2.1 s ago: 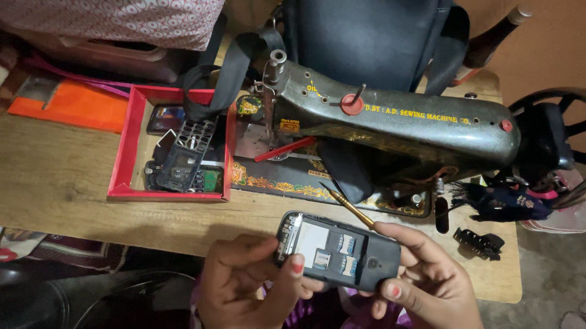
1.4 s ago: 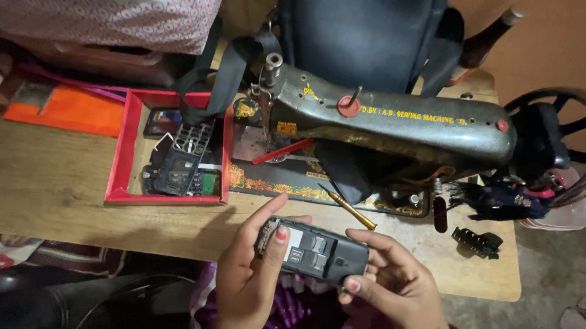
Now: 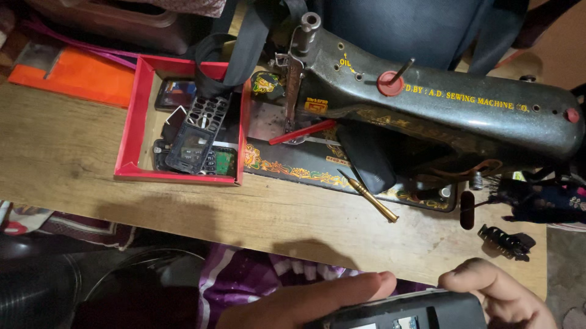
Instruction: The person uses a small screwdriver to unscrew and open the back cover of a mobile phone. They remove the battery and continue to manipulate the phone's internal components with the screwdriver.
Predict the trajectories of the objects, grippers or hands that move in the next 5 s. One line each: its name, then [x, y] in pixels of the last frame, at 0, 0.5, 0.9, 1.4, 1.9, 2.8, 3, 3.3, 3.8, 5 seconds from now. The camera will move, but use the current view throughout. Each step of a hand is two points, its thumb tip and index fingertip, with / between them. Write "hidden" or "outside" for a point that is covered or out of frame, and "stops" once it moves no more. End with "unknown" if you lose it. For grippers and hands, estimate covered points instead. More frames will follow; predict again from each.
black mobile phone: [398, 315] [392, 310] [394, 310] [388, 305] [338, 262] [339, 268] [345, 279] [352, 275] [325, 245] [320, 294]
left hand: [357, 325]/[379, 284] [343, 310]/[367, 265] [346, 311]/[363, 266] [336, 295]/[355, 254] [299, 267]/[316, 246] [294, 280]/[307, 261] [296, 285]/[314, 267] [302, 278]/[316, 265] [289, 242]/[299, 229] [253, 295]/[265, 270]
right hand: [510, 293]/[452, 276] [516, 294]/[443, 268] [483, 309]/[453, 274] [454, 320]/[458, 271] [374, 273]/[378, 231] [382, 279]/[374, 256] [388, 288]/[380, 266] [394, 279]/[390, 263] [364, 258]/[359, 232] [379, 209]/[381, 191]

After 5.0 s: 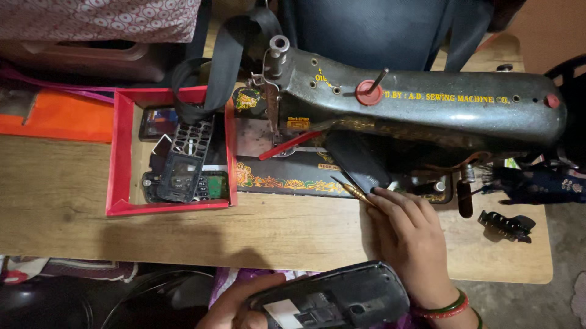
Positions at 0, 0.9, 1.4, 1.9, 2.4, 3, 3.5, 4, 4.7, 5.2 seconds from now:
black mobile phone: [328, 300] [312, 304] [300, 281] [301, 282] [298, 226] [303, 223] [303, 223] [305, 218] hidden hidden
small gold screwdriver: [358, 195] [358, 195] [362, 195] [365, 198] [414, 227] [390, 232] [378, 231] [362, 231] [373, 226] [375, 213]
left hand: [261, 310]/[270, 283] [247, 311]/[259, 280] [237, 320]/[241, 275] [239, 302]/[242, 270] [273, 232]/[272, 214] [277, 230]/[272, 211] [275, 230]/[273, 210] [281, 223]/[279, 198] [341, 233]/[343, 218] [335, 226]/[324, 229]
right hand: [373, 213]/[373, 195] [381, 215]/[375, 197] [380, 214]/[379, 199] [383, 215]/[386, 200] [432, 233]/[440, 220] [408, 239]/[415, 228] [391, 233]/[398, 222] [377, 245]/[358, 223] [386, 237]/[359, 226] [382, 220]/[368, 208]

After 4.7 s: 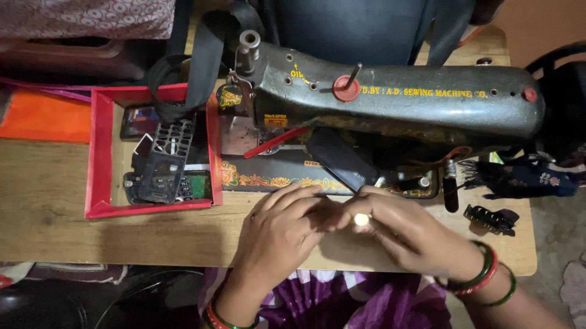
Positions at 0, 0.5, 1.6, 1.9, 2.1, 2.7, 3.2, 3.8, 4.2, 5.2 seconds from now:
small gold screwdriver: [358, 219] [360, 207] [365, 206] [373, 210] [373, 208] [374, 209] [373, 210] hidden hidden hidden
left hand: [325, 228]/[327, 212] [319, 221]/[309, 223] [332, 213]/[339, 203] [339, 216]/[338, 208] [336, 215]/[345, 202] [348, 213]/[351, 200] [330, 212]/[355, 204] [339, 217]/[345, 207] [321, 214]/[339, 209] [345, 216]/[346, 205]
right hand: [370, 230]/[341, 220] [365, 213]/[351, 202] [377, 220]/[351, 191] [365, 221]/[362, 205] [372, 220]/[354, 194] [360, 217]/[375, 203] [383, 229]/[368, 185] [379, 234]/[357, 199] [363, 232]/[356, 200] [381, 231]/[356, 201]

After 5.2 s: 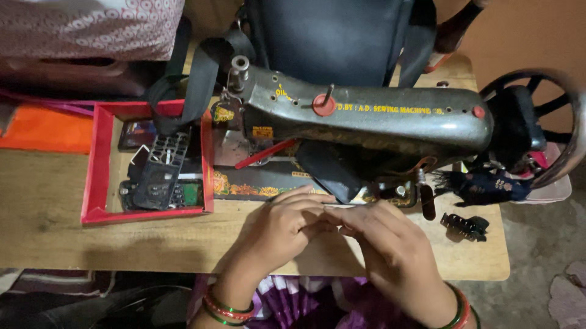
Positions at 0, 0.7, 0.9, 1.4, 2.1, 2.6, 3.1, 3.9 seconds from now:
left hand: [328, 225]/[329, 215] [326, 221]/[326, 211] [327, 223]/[323, 209] [326, 224]/[325, 207] [323, 225]/[319, 210] [326, 229]/[320, 206] [326, 221]/[332, 211] [328, 226]/[325, 204]
right hand: [361, 238]/[335, 208] [358, 226]/[325, 202] [340, 222]/[336, 200] [330, 233]/[335, 205] [334, 221]/[339, 207] [333, 233]/[329, 209] [339, 211]/[337, 185] [329, 231]/[325, 209]

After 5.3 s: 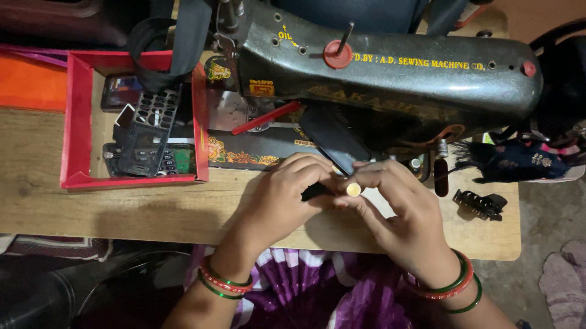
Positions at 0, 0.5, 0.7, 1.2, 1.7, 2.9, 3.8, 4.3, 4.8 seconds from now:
black mobile phone: [311, 191] [310, 194] [314, 202] [311, 194] [310, 194] [313, 201] [316, 201] [311, 202] [321, 210]
small gold screwdriver: [351, 189] [350, 194] [358, 189] [349, 195] [349, 192] [366, 190] [368, 192] [352, 187] [355, 184]
left hand: [333, 201]/[329, 183] [330, 204]/[327, 182] [329, 197]/[331, 175] [338, 204]/[323, 184] [333, 202]/[333, 189] [323, 177]/[338, 160] [324, 205]/[327, 189] [335, 201]/[338, 190] [335, 203]/[343, 188]
right hand: [344, 200]/[351, 182] [337, 209]/[342, 184] [346, 197]/[347, 181] [335, 214]/[333, 183] [354, 203]/[333, 169] [362, 198]/[363, 178] [350, 199]/[361, 187] [359, 204]/[350, 174] [353, 198]/[355, 158]

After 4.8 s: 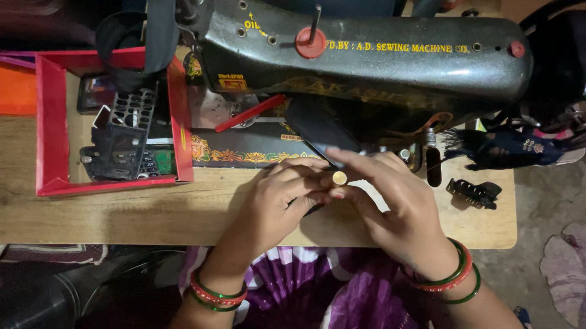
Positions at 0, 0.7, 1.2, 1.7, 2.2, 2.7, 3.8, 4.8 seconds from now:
black mobile phone: [307, 207] [299, 198] [306, 205] [298, 201] [296, 199] [302, 190] [301, 194] [301, 197]
small gold screwdriver: [338, 179] [341, 190] [341, 181] [343, 185] [343, 184] [343, 182] [338, 197] [353, 175]
left hand: [322, 198]/[329, 183] [328, 199]/[331, 183] [327, 199]/[332, 183] [323, 200]/[331, 183] [315, 196]/[328, 182] [323, 201]/[323, 174] [330, 204]/[313, 185] [308, 174]/[318, 161]
right hand: [337, 194]/[336, 152] [349, 203]/[342, 159] [339, 195]/[341, 178] [349, 195]/[340, 173] [337, 192]/[341, 172] [342, 202]/[338, 184] [328, 207]/[328, 187] [338, 187]/[344, 181]

